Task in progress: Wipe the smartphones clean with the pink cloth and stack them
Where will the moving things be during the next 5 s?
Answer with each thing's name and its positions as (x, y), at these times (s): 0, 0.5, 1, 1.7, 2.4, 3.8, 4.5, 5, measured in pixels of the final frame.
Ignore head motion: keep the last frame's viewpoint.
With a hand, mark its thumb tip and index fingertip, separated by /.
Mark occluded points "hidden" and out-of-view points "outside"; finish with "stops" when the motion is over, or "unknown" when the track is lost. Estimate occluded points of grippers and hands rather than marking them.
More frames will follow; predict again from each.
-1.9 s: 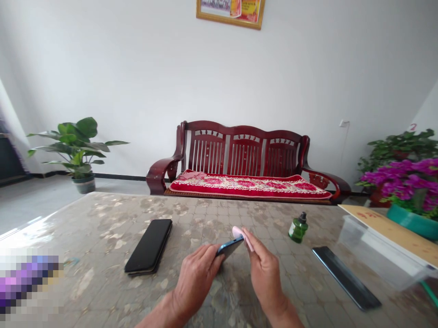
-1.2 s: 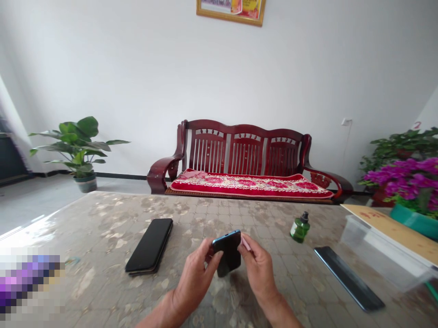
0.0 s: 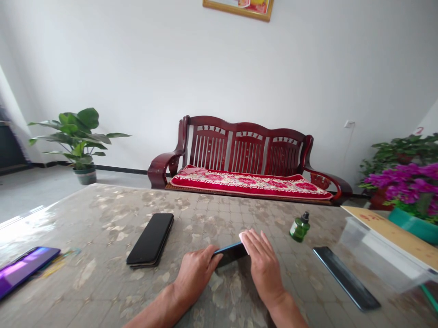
iridescent blue smartphone: (230, 254) (230, 255) (229, 256) (232, 251) (231, 254) (234, 245) (239, 258) (229, 260)
pink cloth: (244, 239) (248, 238) (237, 242) (257, 234) (238, 241) (252, 232) (249, 234) (246, 241)
left hand: (218, 255)/(217, 259) (218, 255)/(219, 257) (218, 255)/(217, 260) (217, 255)/(217, 257) (227, 259)/(228, 257) (225, 251)/(226, 251) (238, 270)/(245, 251) (236, 277)/(240, 257)
right hand: (252, 250)/(240, 235) (257, 246)/(245, 233) (245, 249)/(233, 237) (258, 235)/(253, 229) (251, 251)/(240, 236) (262, 243)/(253, 225) (254, 243)/(248, 228) (246, 248)/(241, 236)

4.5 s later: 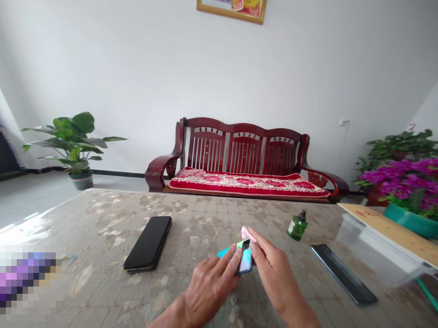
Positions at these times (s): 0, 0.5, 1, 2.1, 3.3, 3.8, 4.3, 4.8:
iridescent blue smartphone: (237, 259) (228, 261) (230, 263) stops
pink cloth: (246, 234) (244, 242) (243, 238) (227, 253) (225, 253) (224, 260) (221, 261) (223, 268)
left hand: (235, 271)/(242, 252) (234, 277)/(238, 258) (217, 285)/(232, 259) (229, 298)/(233, 280) (226, 294)/(230, 291) (223, 300)/(227, 295) (219, 310)/(225, 299) (221, 306)/(226, 300)
right hand: (251, 243)/(245, 228) (244, 248)/(239, 237) (246, 240)/(241, 235) (235, 266)/(224, 250) (232, 262)/(221, 248) (233, 271)/(220, 254) (230, 272)/(217, 257) (233, 276)/(218, 261)

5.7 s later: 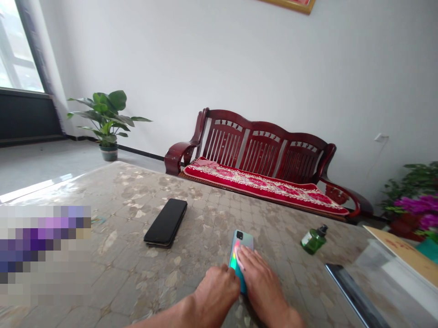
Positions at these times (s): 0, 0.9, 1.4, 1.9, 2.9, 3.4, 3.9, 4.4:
iridescent blue smartphone: (240, 261) (241, 262) (241, 261) (241, 261) (244, 260) (244, 256) (235, 241) (235, 244)
pink cloth: (238, 254) (240, 249) (233, 245) (240, 251) (247, 233) (250, 229) (246, 224) (248, 224)
right hand: (246, 267)/(235, 250) (245, 260)/(236, 245) (237, 254)/(228, 243) (246, 264)/(235, 252) (250, 230)/(245, 235) (253, 228)/(250, 236) (248, 225)/(245, 231) (252, 222)/(247, 230)

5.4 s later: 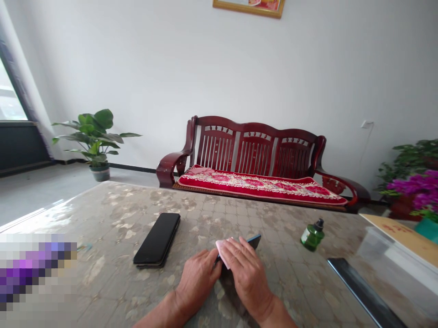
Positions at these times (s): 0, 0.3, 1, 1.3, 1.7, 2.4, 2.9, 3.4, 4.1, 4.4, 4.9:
pink cloth: (222, 251) (241, 241) (239, 242) (222, 244) (242, 240) (236, 246) (248, 239) (253, 234) (257, 236) (262, 233) (242, 243)
left hand: (217, 261)/(218, 265) (217, 259)/(218, 262) (217, 256)/(218, 261) (217, 256)/(219, 261) (217, 257)/(218, 261) (217, 257)/(218, 261) (217, 256)/(218, 260) (217, 256)/(217, 260) (217, 256)/(218, 260) (217, 254)/(221, 252) (227, 260)/(231, 256)
right hand: (232, 260)/(219, 245) (251, 251)/(237, 237) (250, 253)/(236, 237) (233, 260)/(220, 244) (250, 250)/(239, 236) (250, 252)/(236, 239) (256, 248)/(243, 234) (263, 242)/(252, 228) (260, 239)/(254, 233) (266, 236)/(260, 229) (252, 250)/(241, 234)

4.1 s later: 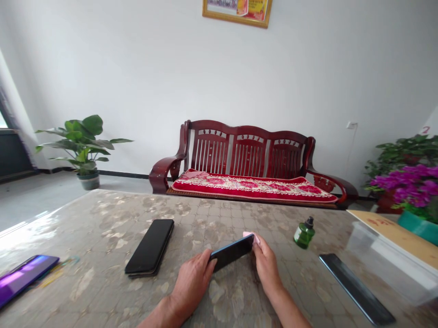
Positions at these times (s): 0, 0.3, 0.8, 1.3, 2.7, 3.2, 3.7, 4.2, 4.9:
pink cloth: (251, 237) (255, 234) (234, 245) (234, 239) (241, 244) (231, 246) (241, 240) (243, 238) (241, 245)
left hand: (211, 260)/(213, 264) (211, 258)/(215, 256) (221, 263)/(225, 259) (216, 259)/(220, 259) (213, 256)/(214, 257) (211, 255)/(212, 251) (208, 250)/(209, 246) (208, 251)/(207, 247) (219, 276)/(228, 269)
right hand: (254, 240)/(248, 234) (259, 237)/(254, 230) (244, 251)/(233, 236) (245, 246)/(234, 232) (237, 246)/(232, 236) (236, 249)/(225, 237) (253, 246)/(239, 234) (254, 247)/(241, 233) (250, 251)/(238, 240)

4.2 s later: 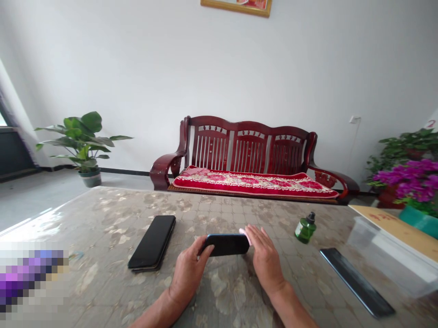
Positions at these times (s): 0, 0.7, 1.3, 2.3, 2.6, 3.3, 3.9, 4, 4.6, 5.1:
iridescent blue smartphone: (224, 245) (232, 255) (235, 273) (237, 272) (237, 271) (238, 270) (237, 268) (237, 268) (238, 267) (231, 245)
pink cloth: (244, 233) (243, 240) (232, 248) (232, 252) (237, 248) (232, 256) (235, 251) (234, 254) (231, 261) (250, 237)
left hand: (209, 246)/(209, 242) (220, 270)/(230, 264) (238, 303)/(239, 300) (240, 305)/(244, 299) (240, 305)/(244, 298) (237, 298)/(243, 293) (237, 296)/(240, 291) (237, 295)/(240, 291) (236, 294)/(239, 290) (217, 264)/(227, 246)
right hand: (255, 242)/(242, 228) (251, 246)/(239, 235) (243, 258)/(227, 244) (241, 254)/(227, 248) (246, 254)/(231, 245) (241, 258)/(225, 252) (242, 256)/(228, 248) (240, 258)/(226, 251) (239, 260)/(226, 260) (257, 245)/(243, 233)

